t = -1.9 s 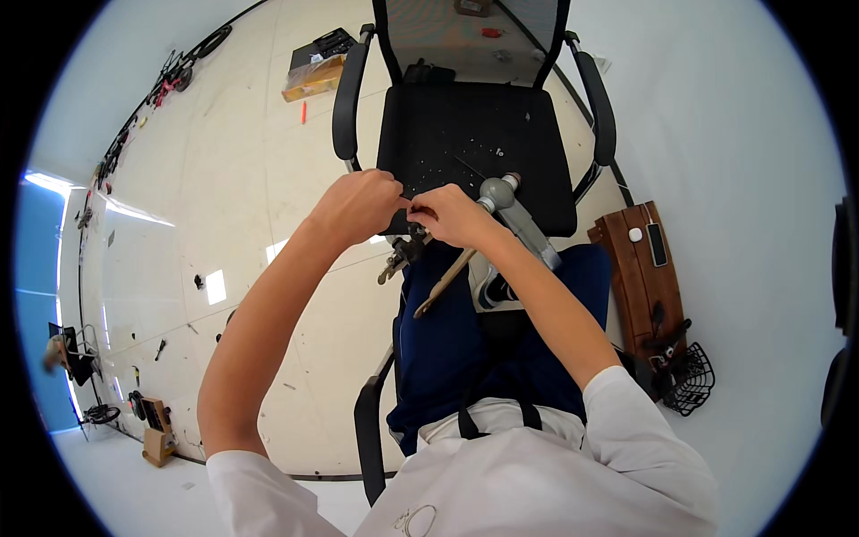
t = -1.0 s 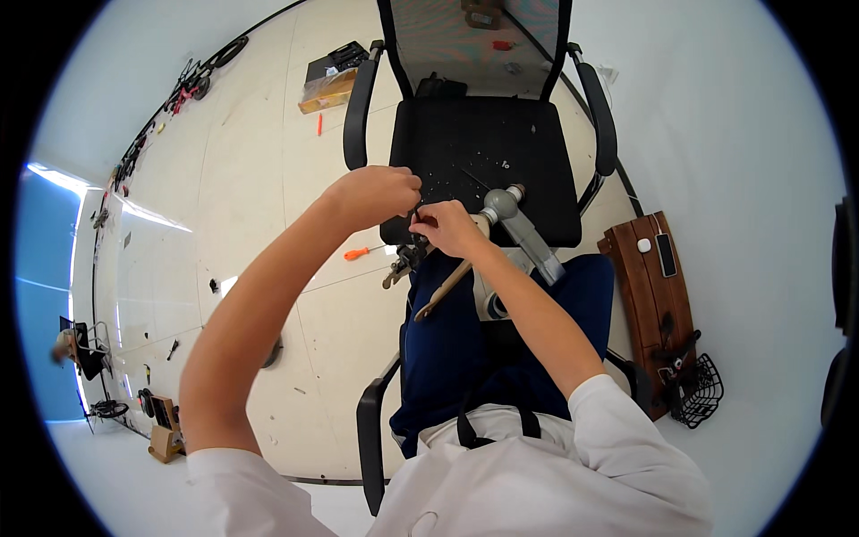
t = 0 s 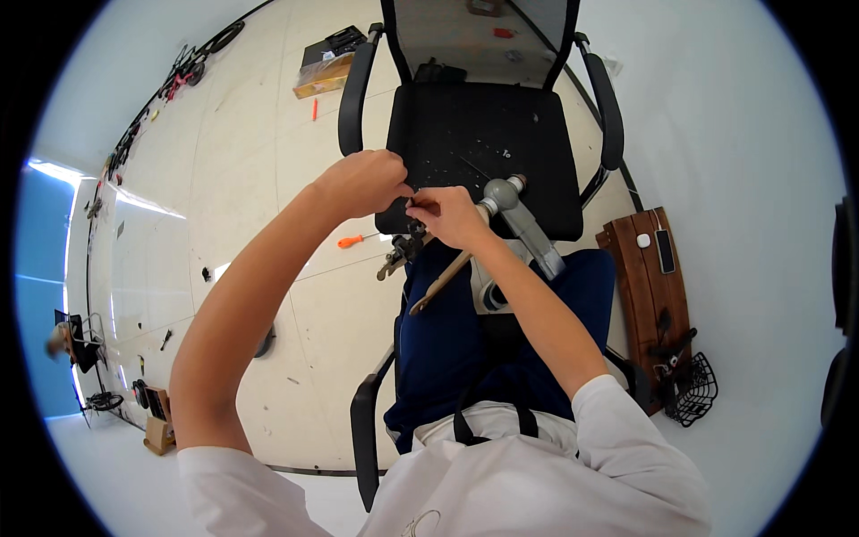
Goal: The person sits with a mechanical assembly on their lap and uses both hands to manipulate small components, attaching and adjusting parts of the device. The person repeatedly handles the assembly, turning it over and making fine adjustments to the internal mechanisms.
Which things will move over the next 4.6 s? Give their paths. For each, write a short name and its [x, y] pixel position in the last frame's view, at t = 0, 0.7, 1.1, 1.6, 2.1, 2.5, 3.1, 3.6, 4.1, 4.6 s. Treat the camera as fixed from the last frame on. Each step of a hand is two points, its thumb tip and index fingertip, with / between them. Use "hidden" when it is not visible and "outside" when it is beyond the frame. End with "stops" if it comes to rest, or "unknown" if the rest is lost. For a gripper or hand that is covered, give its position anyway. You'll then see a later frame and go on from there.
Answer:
large black hex key: [409, 201] [411, 199] [412, 198] [416, 192] [411, 183] stops
left hand: [403, 191]/[385, 189] [414, 193]/[394, 192] [411, 180]/[393, 178] [410, 172]/[388, 191] [410, 191]/[413, 183] [411, 186]/[407, 185] [415, 188]/[407, 190] [415, 195]/[409, 190] [415, 194]/[421, 191] [416, 202]/[418, 200]
right hand: [410, 210]/[411, 204] [407, 214]/[406, 209] [411, 211]/[416, 206] [416, 207]/[421, 204] [411, 209]/[413, 203] [413, 212]/[416, 206] [407, 209]/[412, 205] [413, 213]/[414, 208] [419, 176]/[406, 162] [397, 184]/[392, 173]

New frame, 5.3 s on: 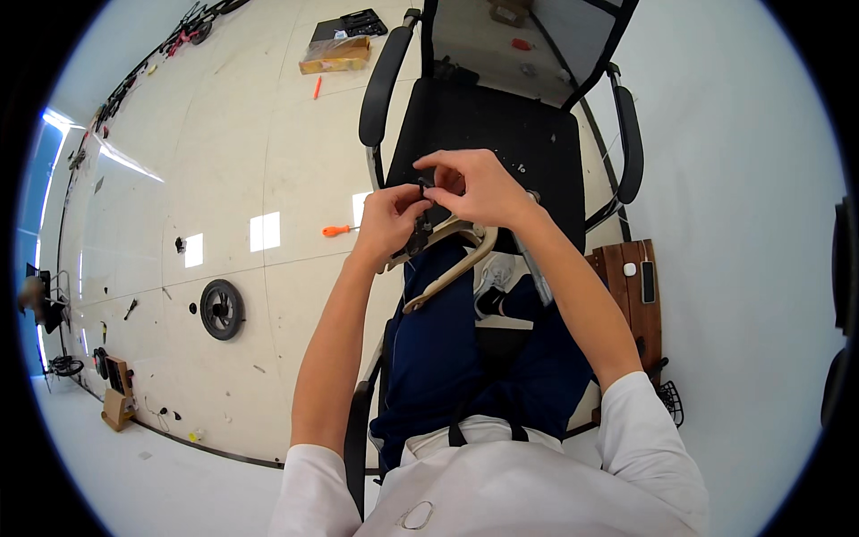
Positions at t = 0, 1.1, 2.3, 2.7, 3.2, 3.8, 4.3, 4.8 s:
beige bicycle fork with gray stem and brake caliper: [483, 234] [498, 238] [497, 250] [491, 245] stops
large black hex key: [425, 183] [501, 250] [527, 325] [524, 314] [534, 306] [524, 284] [522, 309] [521, 316]
left hand: [425, 205]/[427, 200] [466, 292]/[439, 268] [468, 330]/[464, 275] [462, 324]/[457, 271] [467, 322]/[459, 270] [476, 323]/[447, 262] [452, 289]/[451, 276] [446, 282]/[456, 280]
right hand: [430, 189]/[423, 176] [519, 218]/[518, 220] [546, 346]/[543, 340] [555, 326]/[542, 329] [562, 310]/[554, 311] [575, 281]/[557, 285] [568, 315]/[552, 318] [567, 324]/[552, 329]

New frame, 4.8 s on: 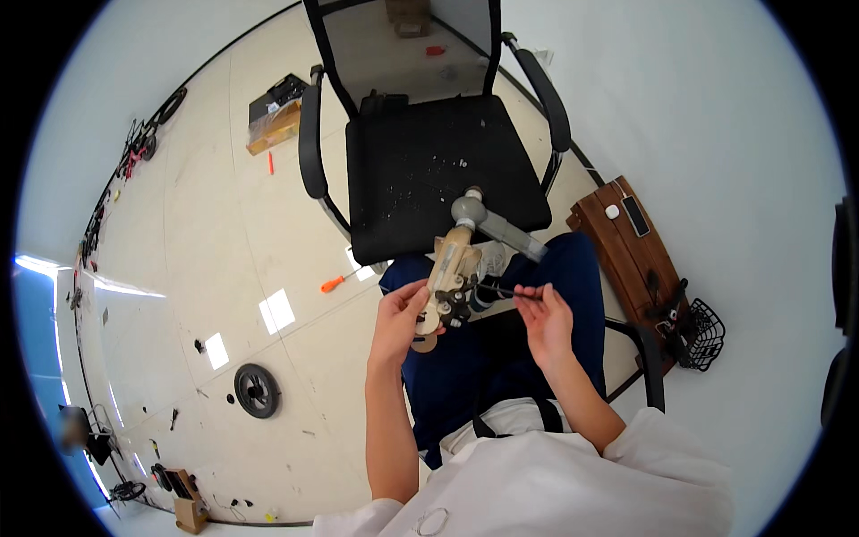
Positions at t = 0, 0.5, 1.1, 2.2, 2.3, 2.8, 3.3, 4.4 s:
large black hex key: [507, 291] [501, 363] hidden hidden hidden [473, 302] hidden [462, 300]
left hand: [422, 286]/[433, 282] [438, 293]/[438, 288] [445, 293]/[447, 303] [448, 292]/[448, 303] [448, 294]/[451, 306] [433, 286]/[452, 309] [434, 286]/[453, 305] [428, 281]/[443, 313]
right hand: [554, 282]/[541, 291] [502, 365]/[503, 379] [472, 321]/[477, 329] [467, 326]/[473, 336] [465, 330]/[472, 338] [480, 304]/[489, 330] [467, 316]/[472, 332] [465, 315]/[479, 307]

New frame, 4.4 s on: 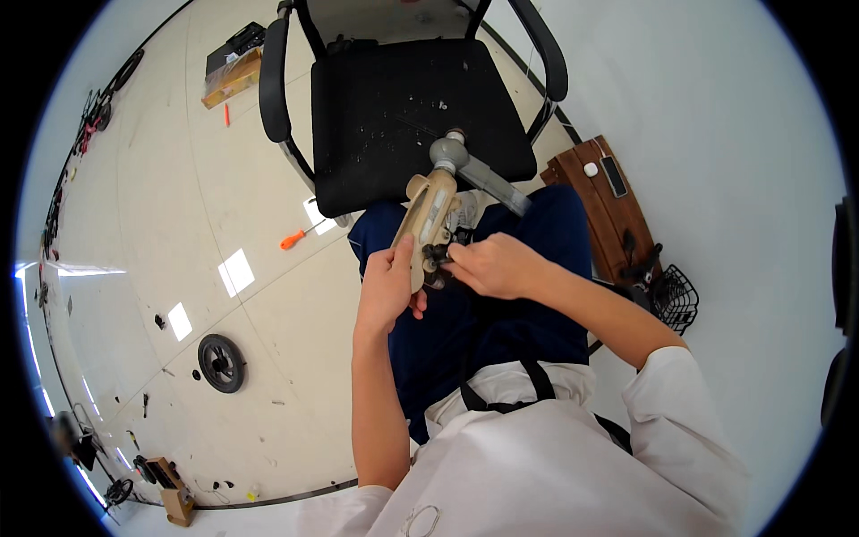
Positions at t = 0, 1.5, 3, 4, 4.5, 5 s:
beige bicycle fork with gray stem and brake caliper: [440, 184] [435, 186] [405, 155] [407, 150] [405, 151] [406, 139]
large black hex key: [447, 258] [445, 290] hidden [436, 215] [441, 178] hidden
left hand: [410, 236]/[426, 272] [385, 230]/[405, 246] [386, 215]/[400, 228] [385, 206]/[398, 221] [399, 199]/[407, 213] [401, 204]/[415, 215]
right hand: [451, 275]/[465, 266] [498, 236]/[514, 208] [461, 259]/[448, 248] [470, 231]/[448, 225] [457, 171]/[442, 172] [360, 190]/[347, 183]

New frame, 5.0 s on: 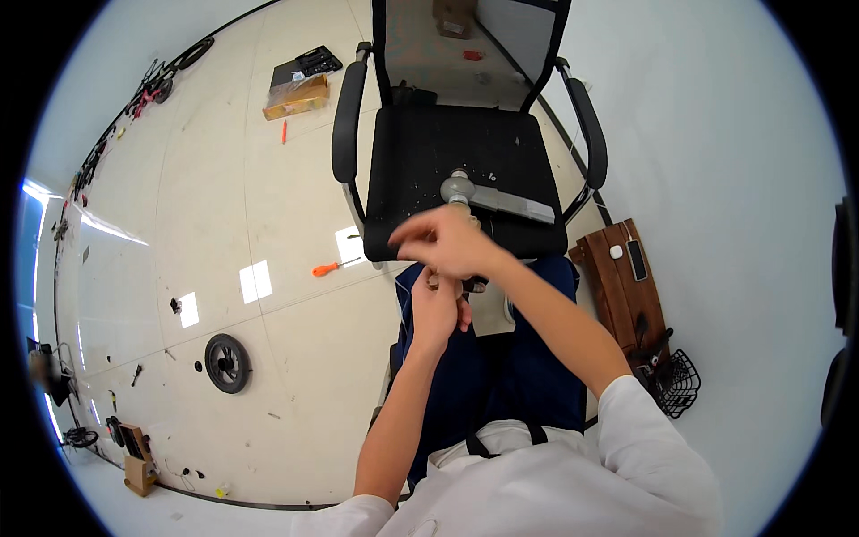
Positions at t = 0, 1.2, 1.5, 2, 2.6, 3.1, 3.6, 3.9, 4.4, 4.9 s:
beige bicycle fork with gray stem and brake caliper: [459, 205] [436, 228] [433, 261] [455, 214] [444, 217] [442, 224] [447, 221] stops
large black hex key: hidden [436, 243] [442, 250] [452, 263] [465, 278] [461, 239] [463, 292] [477, 258] [471, 285] [465, 315]
left hand: [445, 263]/[454, 275] [447, 270]/[445, 277] [446, 271]/[448, 280] [445, 271]/[448, 276] [420, 260]/[429, 269] [444, 267]/[464, 271] [439, 265]/[455, 270] [437, 265]/[455, 270] [446, 275]/[456, 271] [440, 267]/[457, 274]
right hand: [412, 244]/[400, 234] [432, 203]/[425, 204] [417, 217]/[414, 212] [402, 233]/[401, 230] [493, 300]/[491, 283] [441, 213]/[439, 209] [477, 348]/[472, 338] [511, 254]/[500, 248] [398, 277]/[389, 253] [501, 314]/[498, 283]

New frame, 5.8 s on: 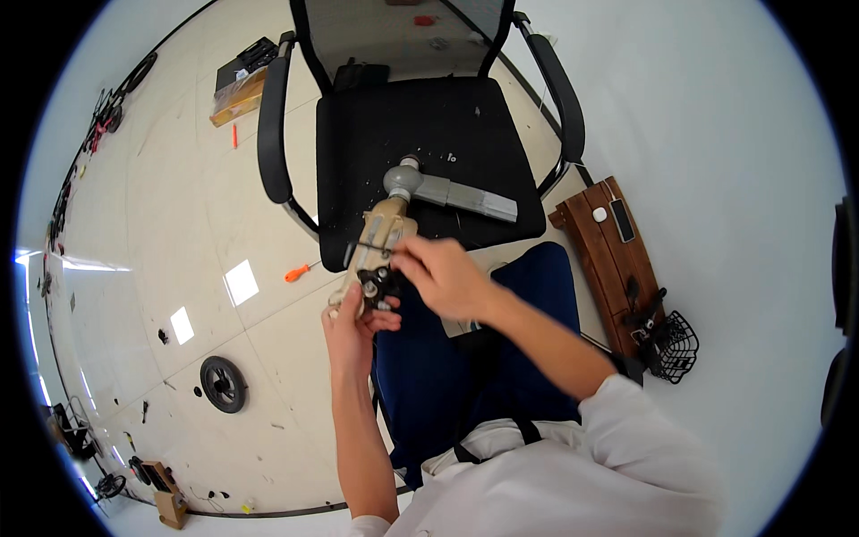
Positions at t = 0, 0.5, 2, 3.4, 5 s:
large black hex key: [372, 247] [486, 170] stops
thin black hex key: hidden hidden [460, 294] [436, 283] [437, 278]
left hand: [351, 283]/[379, 285] [355, 266]/[368, 274] [382, 300]/[395, 303] [392, 289]/[412, 295] [380, 286]/[403, 294]
right hand: [401, 262]/[398, 257] [501, 170]/[499, 166] [489, 294]/[488, 295] [450, 284]/[473, 275] [458, 266]/[479, 279]

